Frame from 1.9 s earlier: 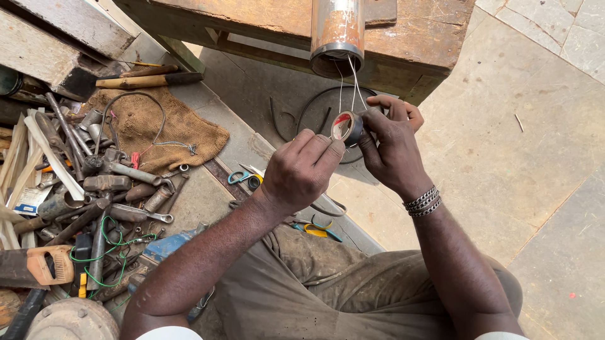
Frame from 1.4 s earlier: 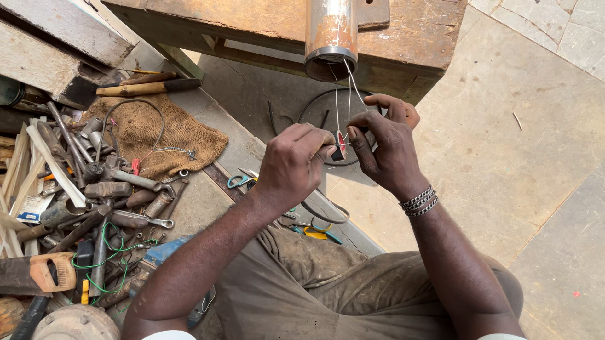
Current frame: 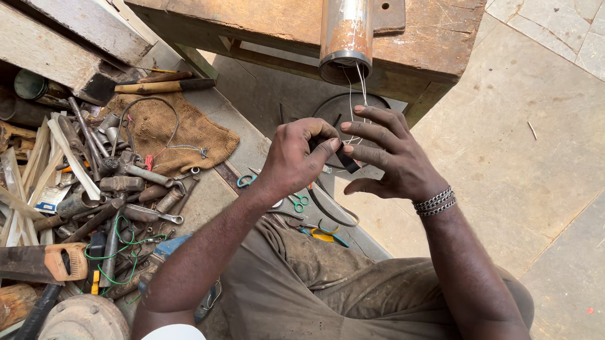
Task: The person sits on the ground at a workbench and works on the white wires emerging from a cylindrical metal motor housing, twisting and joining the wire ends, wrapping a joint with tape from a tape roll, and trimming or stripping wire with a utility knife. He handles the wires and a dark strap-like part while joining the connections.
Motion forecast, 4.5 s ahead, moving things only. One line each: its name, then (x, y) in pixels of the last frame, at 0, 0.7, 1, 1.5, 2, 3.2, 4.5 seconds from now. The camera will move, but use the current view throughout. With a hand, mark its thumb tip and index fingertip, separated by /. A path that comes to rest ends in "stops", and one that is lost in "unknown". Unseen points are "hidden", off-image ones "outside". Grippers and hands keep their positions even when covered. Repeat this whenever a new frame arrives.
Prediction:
black tape roll with red core: (347, 159) (345, 138) (345, 150) (359, 162) (360, 164) (433, 43) (430, 46)
white motor wires: (360, 99) (357, 102) (359, 110) (361, 114) (362, 108) (358, 122) (369, 86)
flat black cable: (331, 210) (328, 217) (329, 219) (352, 218) (355, 215) (352, 218) (334, 210)
left hand: (335, 143)/(335, 143) (335, 159)/(342, 149) (330, 150)/(332, 147) (341, 162)/(340, 159) (343, 157)/(343, 151) (332, 171)/(326, 156) (342, 154)/(344, 153)
right hand: (346, 190)/(346, 147) (346, 138)/(352, 123) (368, 125)/(375, 131) (348, 167)/(345, 157) (353, 177)/(350, 161) (406, 41)/(441, 13) (352, 148)/(361, 144)

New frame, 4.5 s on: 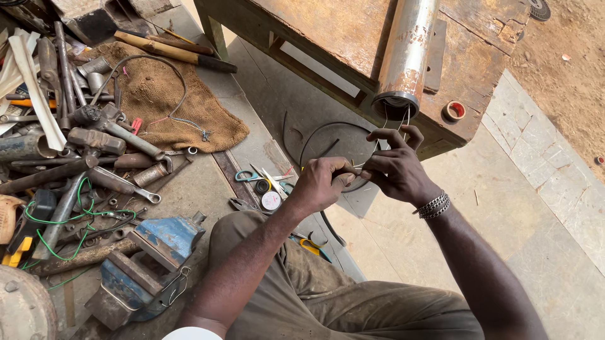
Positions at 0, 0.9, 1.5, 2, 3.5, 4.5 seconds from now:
white motor wires: (392, 126) (381, 152) (359, 148) (367, 150) (401, 144) (367, 140)
flat black cable: (330, 227) (341, 244) (339, 245) (356, 239) (391, 254) (374, 231)
yellow and black tape strip: (310, 246) (310, 246) (310, 246) (310, 246) (415, 176) hidden
left hand: (352, 177)/(351, 176) (340, 206)/(344, 203) (314, 200)/(316, 196) (290, 183)/(288, 172) (406, 202)/(397, 168) (391, 205)/(392, 183)
right hand: (360, 174)/(368, 172) (372, 181)/(357, 183) (323, 199)/(318, 203) (338, 200)/(338, 211) (378, 187)/(396, 174) (358, 192)/(359, 196)

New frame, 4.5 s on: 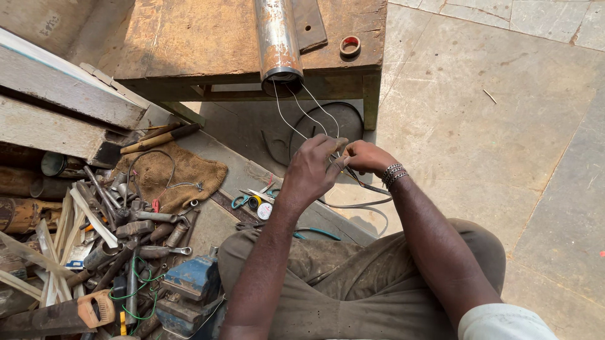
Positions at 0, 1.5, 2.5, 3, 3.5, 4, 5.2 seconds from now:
white motor wires: (308, 115) (299, 107) (305, 110) (304, 113) (302, 109) (299, 110) (298, 103)
flat black cable: (363, 189) (326, 192) (336, 184) (333, 182) (325, 179) (330, 180) (325, 173)
yellow and black tape strip: hidden (380, 125) (339, 155) (342, 158) (316, 149) (327, 164) (316, 147)
left hand: (350, 159)/(344, 139) (324, 162)/(324, 152) (326, 150)/(323, 138) (320, 146)/(319, 145) (305, 142)/(306, 139) (321, 154)/(317, 138) (306, 138)/(305, 137)
right hand: (338, 162)/(344, 164) (378, 97)/(376, 98) (335, 145)/(332, 144) (330, 152)/(328, 151) (326, 172)/(326, 143) (332, 151)/(327, 149) (329, 152)/(330, 158)

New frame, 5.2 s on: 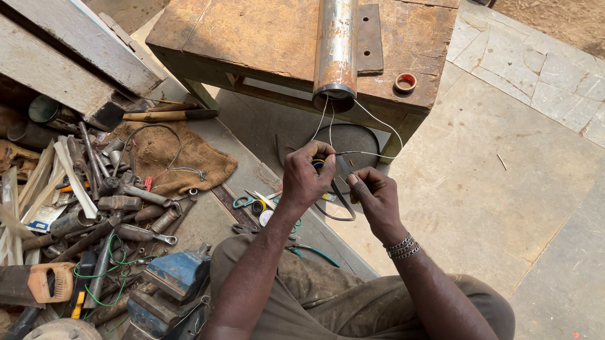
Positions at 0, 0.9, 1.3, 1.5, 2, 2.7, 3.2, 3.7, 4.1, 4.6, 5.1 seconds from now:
white motor wires: (335, 123) (335, 132) (332, 140) (335, 140) (326, 141) (320, 138) (326, 139) (322, 139) (325, 137) (325, 136) (320, 133)
flat black cable: (342, 198) (338, 210) (354, 222) (357, 218) (333, 219) (326, 218) (334, 214) (332, 219) (331, 216) stops
yellow and black tape strip: (344, 171) (357, 192) (378, 191) (381, 177) hidden hidden (342, 192) (334, 169) (333, 197) (349, 197) (335, 161)
left hand: (333, 159)/(331, 157) (333, 165)/(333, 174) (354, 207)/(356, 193) (358, 197)/(363, 192) (332, 187)/(334, 185) (324, 189)/(323, 181) (329, 181)/(329, 178) (332, 183)/(329, 180) (328, 180)/(328, 178) (322, 170)/(323, 168) (330, 182)/(326, 173)
right hand: (351, 179)/(349, 184) (362, 172)/(354, 170) (396, 158)/(394, 159) (408, 145)/(404, 145) (346, 187)/(342, 182) (333, 186)/(330, 186) (345, 195)/(342, 199) (337, 166)/(338, 173) (363, 170)/(357, 178) (355, 203)/(352, 216) (335, 162)/(331, 167)

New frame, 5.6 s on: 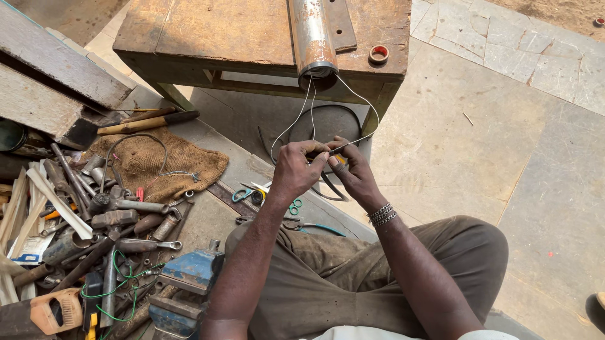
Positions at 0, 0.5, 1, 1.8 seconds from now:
yellow and black tape strip: (337, 157) (348, 172) (324, 140) (345, 172)
left hand: (326, 153)/(326, 149) (316, 144)/(315, 146) (325, 159)/(320, 155) (316, 147)/(315, 145)
right hand: (331, 162)/(329, 151) (358, 179)/(356, 191) (329, 136)/(324, 141) (353, 178)/(349, 189)

